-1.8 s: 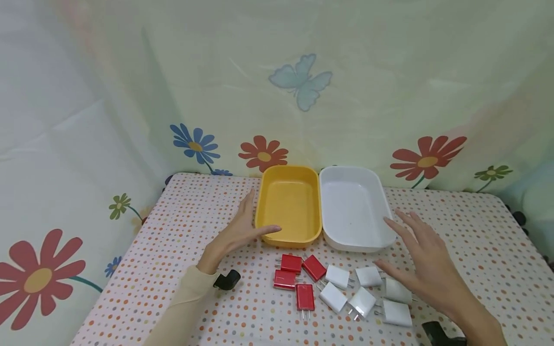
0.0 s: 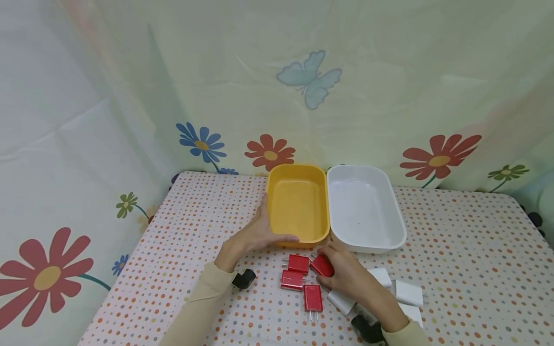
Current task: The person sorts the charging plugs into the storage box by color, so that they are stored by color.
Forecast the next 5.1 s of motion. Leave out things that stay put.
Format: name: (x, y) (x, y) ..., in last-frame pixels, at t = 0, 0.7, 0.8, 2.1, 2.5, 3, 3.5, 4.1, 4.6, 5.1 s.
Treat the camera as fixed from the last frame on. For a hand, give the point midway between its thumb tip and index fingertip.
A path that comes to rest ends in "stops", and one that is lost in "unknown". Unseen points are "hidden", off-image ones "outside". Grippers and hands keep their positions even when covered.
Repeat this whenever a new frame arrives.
red charging plug: (322, 266) (323, 263) (324, 262) (289, 207) (283, 209) (281, 213) (278, 216) (282, 222) stops
right hand: (329, 265) (329, 262) (328, 261) (297, 209) (291, 211) (290, 215) (289, 218) (290, 218) (301, 218) (301, 256)

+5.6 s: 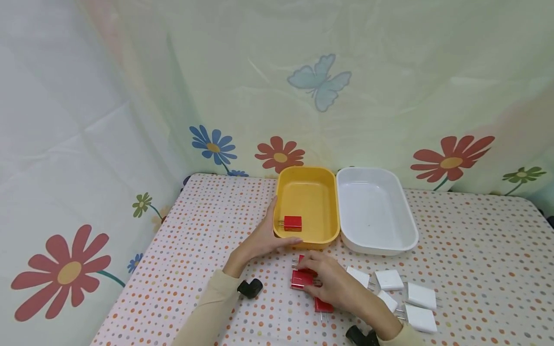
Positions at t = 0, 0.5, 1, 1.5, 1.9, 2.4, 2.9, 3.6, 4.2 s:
red charging plug: (302, 279) (302, 281) (301, 290) (301, 287) (320, 237) (310, 219) (308, 220) (311, 223) (314, 224)
right hand: (310, 280) (312, 285) (307, 295) (308, 291) (326, 241) (318, 221) (320, 223) (323, 225) (320, 221)

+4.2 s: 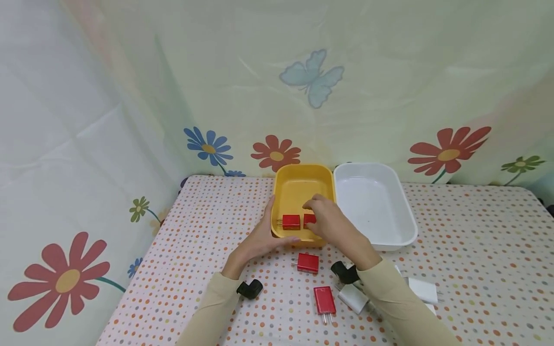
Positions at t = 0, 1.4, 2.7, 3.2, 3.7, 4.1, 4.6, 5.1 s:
red charging plug: (307, 262) (307, 262) (309, 267) (312, 223) (294, 199) (290, 203) stops
right hand: (317, 218) (316, 265) (316, 272) (319, 227) (304, 200) (299, 205) stops

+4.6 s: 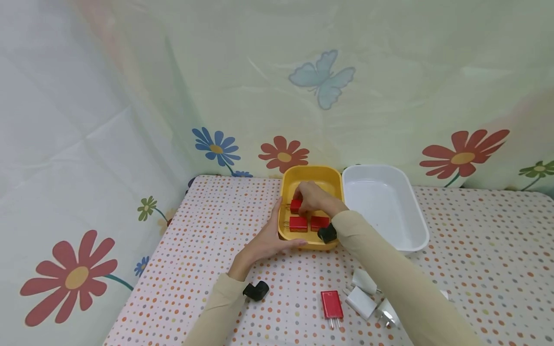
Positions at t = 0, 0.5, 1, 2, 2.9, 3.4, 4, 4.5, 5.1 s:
red charging plug: (332, 304) (332, 304) (332, 304) (332, 304) (326, 282) (328, 291) (325, 290) (330, 282) (323, 201)
right hand: (306, 206) (306, 205) (331, 230) (340, 307) (334, 285) (340, 295) (330, 296) (333, 286) (330, 208)

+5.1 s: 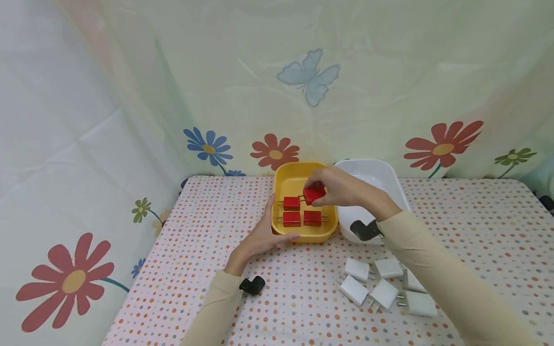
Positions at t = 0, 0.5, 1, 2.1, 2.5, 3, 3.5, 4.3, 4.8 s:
white charging plug: (354, 290) (354, 290) (354, 290) (354, 290) (354, 290) (354, 288) (353, 289) (355, 282) (373, 215)
right hand: (321, 200) (318, 197) (322, 201) (332, 218) (351, 261) (359, 291) (360, 293) (361, 285) (381, 219)

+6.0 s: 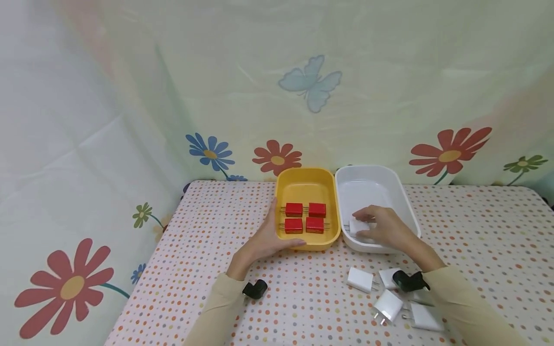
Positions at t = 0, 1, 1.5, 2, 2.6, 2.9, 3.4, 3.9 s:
white charging plug: (360, 279) (360, 279) (360, 279) (361, 281) (393, 233) (389, 226) (384, 231) (385, 231)
right hand: (367, 227) (364, 273) (365, 281) (362, 281) (394, 236) (393, 228) (391, 232) (393, 233)

